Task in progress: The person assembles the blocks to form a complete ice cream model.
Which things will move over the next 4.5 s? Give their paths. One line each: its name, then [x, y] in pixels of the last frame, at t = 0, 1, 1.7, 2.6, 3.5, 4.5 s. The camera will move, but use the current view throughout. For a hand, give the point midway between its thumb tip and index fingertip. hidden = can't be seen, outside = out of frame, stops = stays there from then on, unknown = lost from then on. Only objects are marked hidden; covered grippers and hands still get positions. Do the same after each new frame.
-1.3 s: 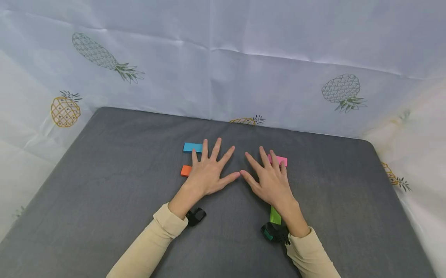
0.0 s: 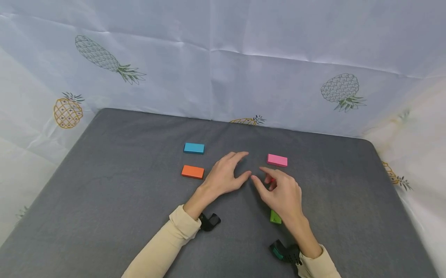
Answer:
lime green block: [276, 215] [276, 215] [277, 208] [274, 206] [266, 204] [248, 200]
red block: [268, 178] [268, 178] [277, 178] [274, 178] [262, 176] [240, 174]
left hand: [250, 164] [274, 178] [276, 178] [272, 179] [259, 177] [237, 178]
right hand: [256, 176] [273, 199] [277, 204] [273, 202] [265, 201] [245, 198]

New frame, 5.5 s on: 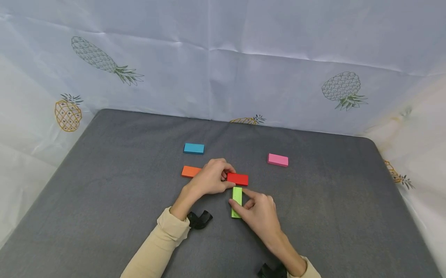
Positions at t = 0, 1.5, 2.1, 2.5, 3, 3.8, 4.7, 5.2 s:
right hand: [233, 197] [233, 200] [233, 199] [233, 200] [235, 199] [242, 192] [259, 165] [276, 156]

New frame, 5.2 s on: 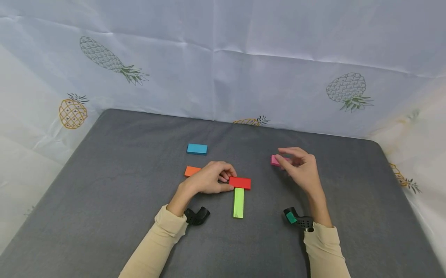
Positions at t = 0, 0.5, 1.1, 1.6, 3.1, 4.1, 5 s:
pink block: [280, 161] [280, 161] [282, 160] [282, 161] [282, 162] [266, 167] [252, 174]
right hand: [279, 157] [284, 158] [285, 163] [285, 163] [285, 164] [269, 169] [254, 177]

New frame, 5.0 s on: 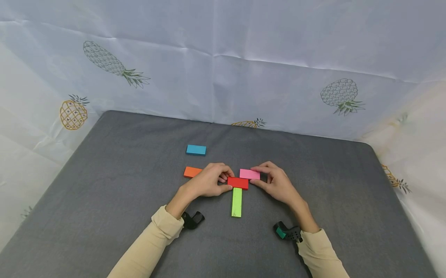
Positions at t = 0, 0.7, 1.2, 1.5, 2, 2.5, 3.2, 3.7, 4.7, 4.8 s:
pink block: [249, 175] [248, 175] [248, 175] [247, 174] [245, 174] [243, 174] [241, 174] stops

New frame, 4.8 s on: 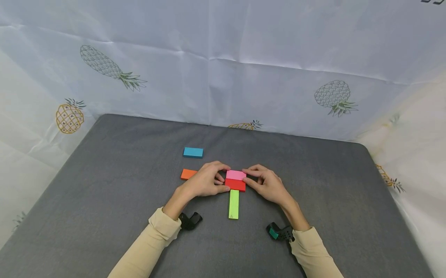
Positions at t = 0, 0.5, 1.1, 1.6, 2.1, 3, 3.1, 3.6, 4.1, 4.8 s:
orange block: [190, 174] [190, 174] [190, 174] [190, 174] [190, 174] [190, 174] [190, 174] [193, 176] [195, 170] [204, 164]
left hand: [230, 181] [230, 181] [229, 181] [216, 175] [199, 176] [188, 176] [188, 176] [187, 178] [189, 173] [198, 167]

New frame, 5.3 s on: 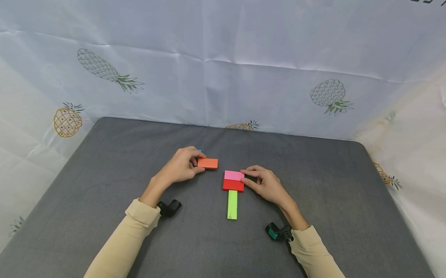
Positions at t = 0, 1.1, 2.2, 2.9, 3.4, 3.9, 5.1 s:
orange block: [208, 164] [223, 165] [226, 165] [230, 166] [234, 166] stops
left hand: [204, 167] [219, 167] [218, 166] [222, 167] [226, 167] stops
right hand: [241, 178] [241, 178] [242, 177] [243, 178] [243, 178] [243, 178] [243, 168]

